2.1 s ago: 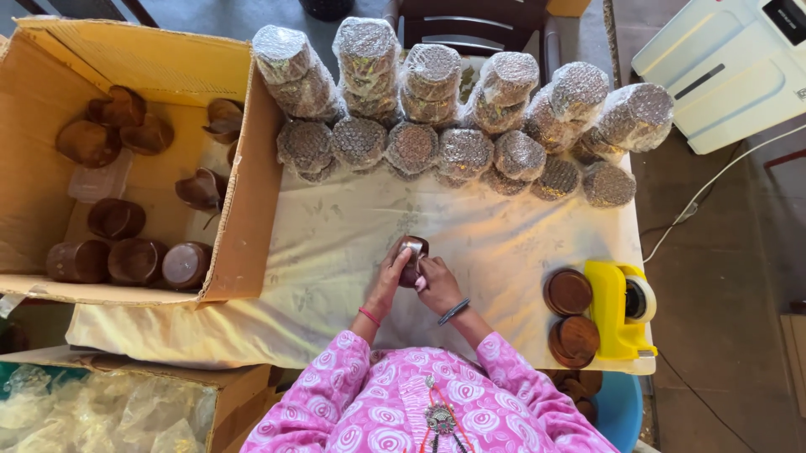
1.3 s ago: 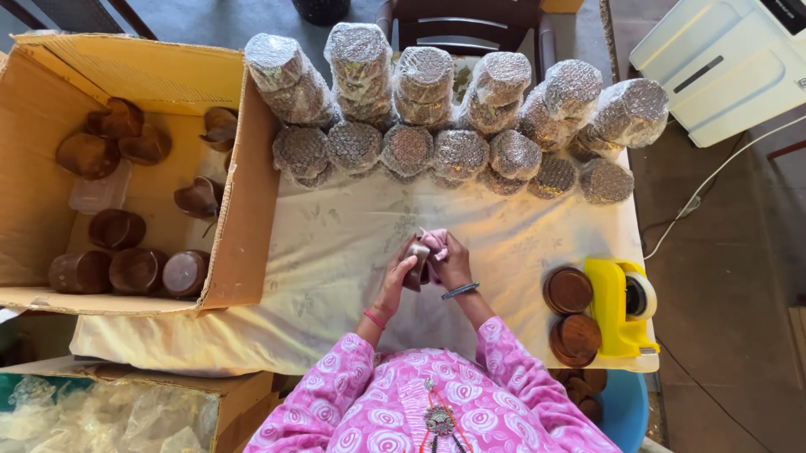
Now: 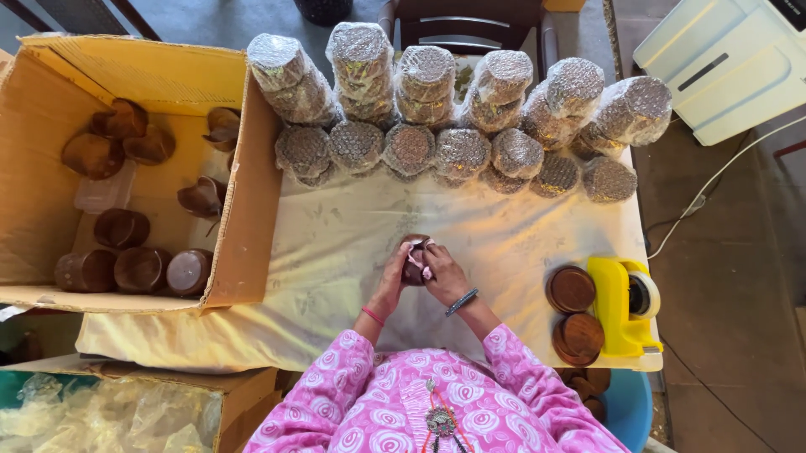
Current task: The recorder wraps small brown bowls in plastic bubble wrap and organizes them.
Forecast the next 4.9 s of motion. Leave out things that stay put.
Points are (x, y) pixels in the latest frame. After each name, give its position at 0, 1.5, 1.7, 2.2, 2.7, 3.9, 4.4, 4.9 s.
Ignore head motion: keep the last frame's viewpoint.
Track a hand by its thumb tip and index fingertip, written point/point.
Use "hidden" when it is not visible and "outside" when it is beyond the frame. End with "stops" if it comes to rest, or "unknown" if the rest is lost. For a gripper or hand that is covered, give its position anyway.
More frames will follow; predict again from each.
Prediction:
small brown wooden bowl: (414, 260) (415, 255) (419, 238) (429, 242) (426, 239) (429, 236) (430, 245) (427, 250)
pink cloth: (422, 259) (459, 246) (433, 248) (430, 258) (428, 267) (432, 249) (468, 239) (433, 219)
left hand: (403, 245)/(419, 242) (415, 235)/(416, 232) (420, 229)/(410, 217) (432, 242)/(421, 221) (428, 244)/(420, 224) (430, 266)/(412, 219) (430, 273)/(420, 231) (429, 270)/(420, 234)
right hand: (427, 271)/(418, 253) (448, 253)/(460, 237) (436, 256)/(438, 234) (429, 272)/(421, 255) (429, 273)/(424, 262) (420, 253)/(427, 243) (456, 240)/(463, 231) (428, 224)/(431, 217)

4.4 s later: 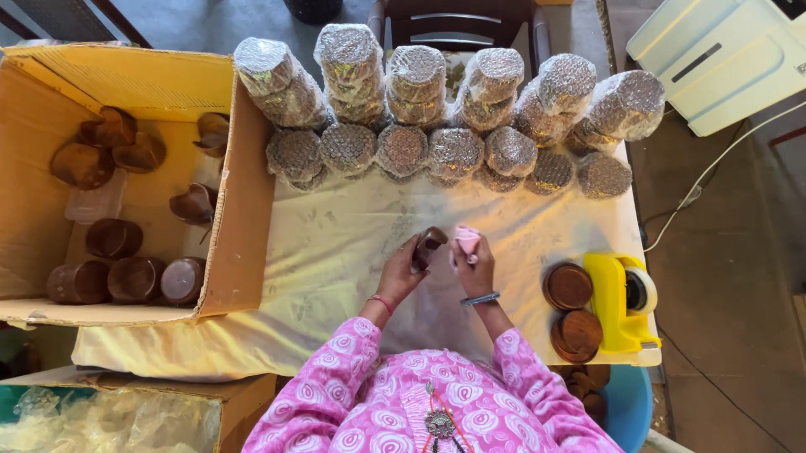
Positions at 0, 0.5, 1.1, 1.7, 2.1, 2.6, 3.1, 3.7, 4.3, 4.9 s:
small brown wooden bowl: (428, 247) (425, 252) (430, 246) (421, 260) (434, 251) (427, 262) (424, 267) (438, 255) (430, 267) (434, 262)
pink cloth: (466, 240) (431, 221) (432, 272) (437, 276) (452, 253) (444, 242) (425, 235) (407, 268) (430, 245) (444, 228)
left hand: (429, 275)/(418, 232) (428, 272)/(418, 236) (426, 273)/(416, 241) (409, 282)/(400, 255) (435, 278)/(420, 234) (437, 279)/(426, 248) (433, 280)/(426, 259) (419, 280)/(420, 270) (441, 284)/(428, 255) (431, 286)/(418, 264)
right hand: (454, 242)/(461, 233) (426, 225)/(429, 219) (437, 277)/(433, 262) (439, 244)/(435, 248) (443, 248)/(448, 236) (444, 246)/(445, 242) (421, 226)/(423, 221) (412, 276)/(404, 259) (427, 252)/(434, 240) (439, 232)/(441, 229)

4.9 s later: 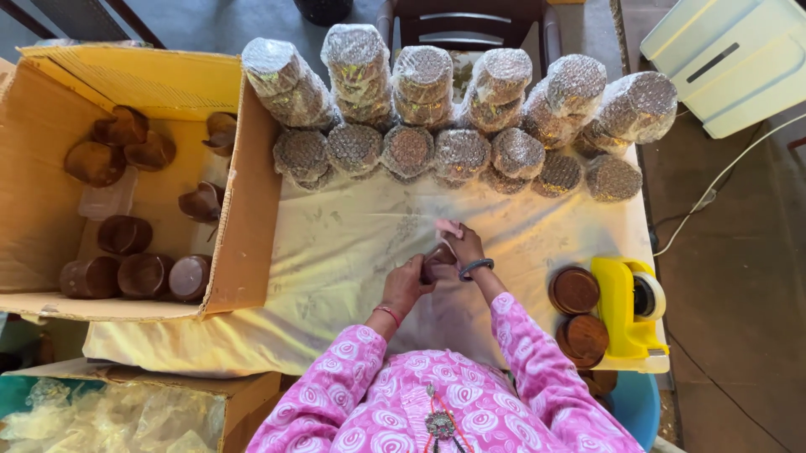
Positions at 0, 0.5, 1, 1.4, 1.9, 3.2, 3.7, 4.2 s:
small brown wooden bowl: (438, 263) (422, 265) (421, 248) (431, 240) stops
pink cloth: (448, 229) (441, 246) (431, 238) (430, 254) (432, 232) (418, 263) (429, 248) (430, 246)
left hand: (434, 287)/(422, 265) (424, 287)/(409, 274) (414, 248)/(401, 226) (426, 243)/(421, 220) (422, 235)/(420, 220) (415, 237)/(413, 220) (429, 237)/(424, 216) (427, 235)/(422, 217)
right hand: (443, 232)/(446, 229) (439, 239)/(440, 236) (432, 245)/(444, 226) (428, 261)/(423, 248) (429, 251)/(426, 235) (420, 266)/(417, 243) (431, 255)/(433, 235) (429, 266)/(429, 240)

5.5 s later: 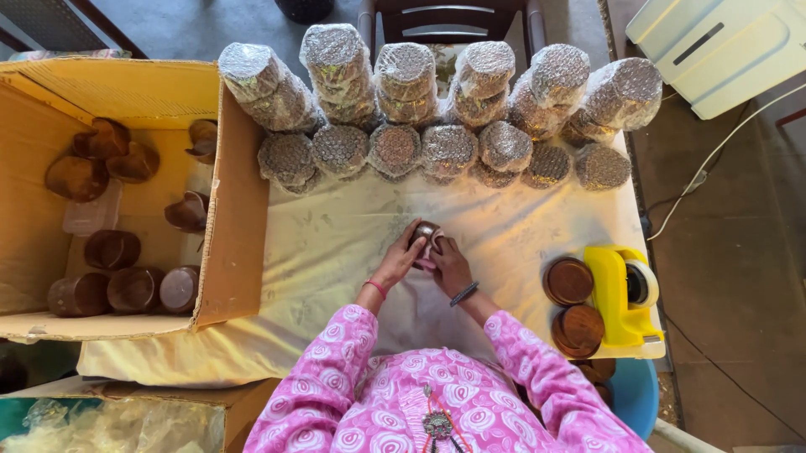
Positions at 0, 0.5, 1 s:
right hand: (432, 265)/(430, 254) (428, 277)/(431, 252) (427, 258)/(420, 241)

